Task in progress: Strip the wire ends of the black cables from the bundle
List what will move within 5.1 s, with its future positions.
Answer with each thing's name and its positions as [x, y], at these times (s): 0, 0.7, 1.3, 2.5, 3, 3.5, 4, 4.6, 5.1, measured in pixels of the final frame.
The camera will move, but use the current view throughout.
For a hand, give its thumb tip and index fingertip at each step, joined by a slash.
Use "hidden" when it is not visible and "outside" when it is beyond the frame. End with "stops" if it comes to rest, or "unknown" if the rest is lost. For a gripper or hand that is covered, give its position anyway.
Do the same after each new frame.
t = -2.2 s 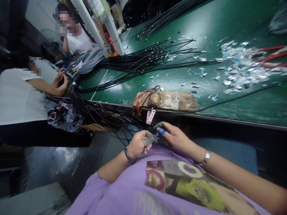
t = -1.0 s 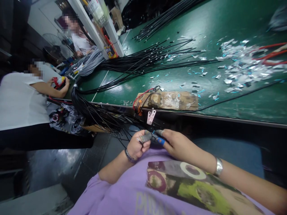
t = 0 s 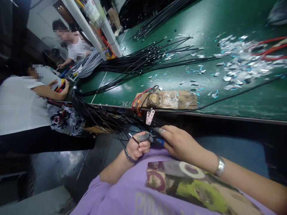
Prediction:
left hand: [148, 135]/[144, 139] [150, 136]/[147, 139] [150, 138]/[148, 139] [151, 134]/[151, 135] [152, 134]/[152, 136] [152, 131]/[150, 134] [152, 136]/[152, 135] [152, 137]/[153, 136] [152, 134]/[150, 137]
right hand: [164, 137]/[158, 137] [164, 139]/[156, 137] [164, 138]/[157, 137] [154, 140]/[156, 141] [154, 138]/[156, 141] [156, 137]/[159, 140] [153, 138]/[157, 141] [153, 138]/[156, 141] [158, 137]/[160, 137]

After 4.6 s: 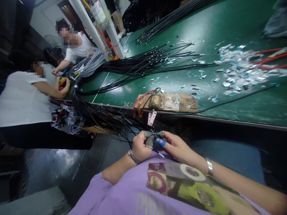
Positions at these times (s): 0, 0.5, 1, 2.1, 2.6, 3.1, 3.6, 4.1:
black cable with stripped end: [152, 135] [151, 134] [156, 137] [157, 142] [154, 143] [156, 138] [156, 138] [155, 140]
left hand: [152, 138]/[153, 137] [153, 135]/[151, 138] [159, 140]/[154, 144] [158, 143]/[155, 149] [160, 143]/[155, 147] [154, 142]/[158, 139] [157, 140]/[152, 143] [155, 140]/[154, 143]
right hand: [154, 139]/[157, 142] [160, 138]/[161, 138] [159, 134]/[161, 141] [158, 131]/[156, 131] [158, 139]/[155, 132] [163, 140]/[164, 140] [159, 138]/[163, 140] [155, 139]/[160, 140]

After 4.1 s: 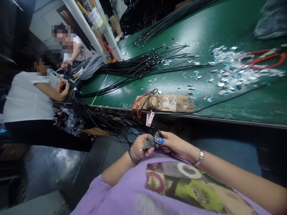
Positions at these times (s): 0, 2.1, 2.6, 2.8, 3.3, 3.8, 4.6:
black cable with stripped end: [154, 141] [162, 140] [162, 142] [161, 143] [152, 140] [155, 139] [155, 137]
small black thread snips: [161, 135] [170, 135] [169, 136] [169, 135] [170, 133] [170, 135] hidden
left hand: [153, 141]/[153, 143] [161, 144]/[162, 142] [162, 143]/[159, 146] [157, 144]/[156, 143] [158, 142]/[148, 144] [161, 143]/[151, 144] [158, 137]/[151, 142]
right hand: [154, 139]/[158, 140] [161, 141]/[165, 145] [160, 140]/[168, 146] [162, 143]/[165, 144] [159, 134]/[161, 140] [157, 138]/[162, 142] [161, 135]/[162, 137]

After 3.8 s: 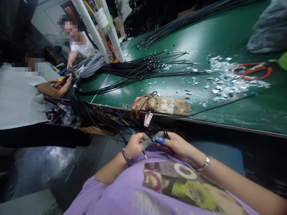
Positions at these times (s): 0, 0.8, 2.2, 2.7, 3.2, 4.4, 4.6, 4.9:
left hand: [157, 143]/[148, 144] [155, 138]/[148, 141] [153, 134]/[148, 139] [157, 139]/[152, 142] stops
right hand: [154, 138]/[159, 142] [158, 136]/[158, 138] [165, 141]/[161, 145] [155, 134]/[157, 139] [152, 140]/[155, 139] [158, 133]/[159, 138] stops

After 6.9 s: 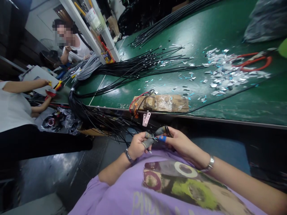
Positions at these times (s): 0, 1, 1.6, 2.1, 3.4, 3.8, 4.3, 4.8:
black cable with stripped end: [153, 138] [151, 139] [153, 138] [153, 137] [162, 140] [143, 139] [152, 143] [153, 139]
small black thread snips: [167, 131] hidden hidden hidden [172, 136] [182, 129] [179, 129] [176, 128]
left hand: [156, 139]/[150, 142] [158, 141]/[153, 142] [156, 139]/[152, 142] [156, 141]/[152, 143] [160, 142]/[158, 143] [146, 137]/[141, 141] [159, 147]/[150, 147] [157, 142]/[150, 144]
right hand: [155, 137]/[158, 134] [160, 143]/[155, 140] [156, 137]/[160, 141] [156, 137]/[162, 141] [159, 140]/[170, 145] [167, 128]/[179, 136] [153, 146]/[159, 145] [159, 141]/[164, 140]

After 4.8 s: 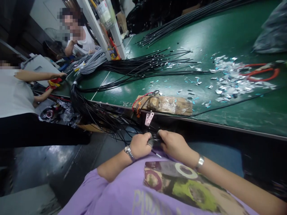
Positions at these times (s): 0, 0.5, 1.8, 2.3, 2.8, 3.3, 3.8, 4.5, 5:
black cable with stripped end: [153, 139] [150, 135] [152, 137] [153, 138] [154, 140] [153, 139] [154, 142] [158, 142] [160, 142]
small black thread snips: [177, 130] [174, 130] hidden hidden hidden hidden hidden [170, 138] hidden
left hand: [157, 142]/[149, 143] [151, 135]/[147, 139] [150, 138]/[151, 141] [157, 140]/[149, 141] [158, 143]/[150, 144] [155, 139]/[149, 142] [160, 144]/[151, 146] [162, 142]/[155, 144] [157, 145]/[155, 145]
right hand: [159, 142]/[164, 141] [163, 128]/[167, 135] [156, 140]/[155, 147] [160, 137]/[157, 137] [154, 139]/[156, 141] [165, 144]/[157, 144] [157, 142]/[162, 146] [158, 142]/[164, 145] unknown

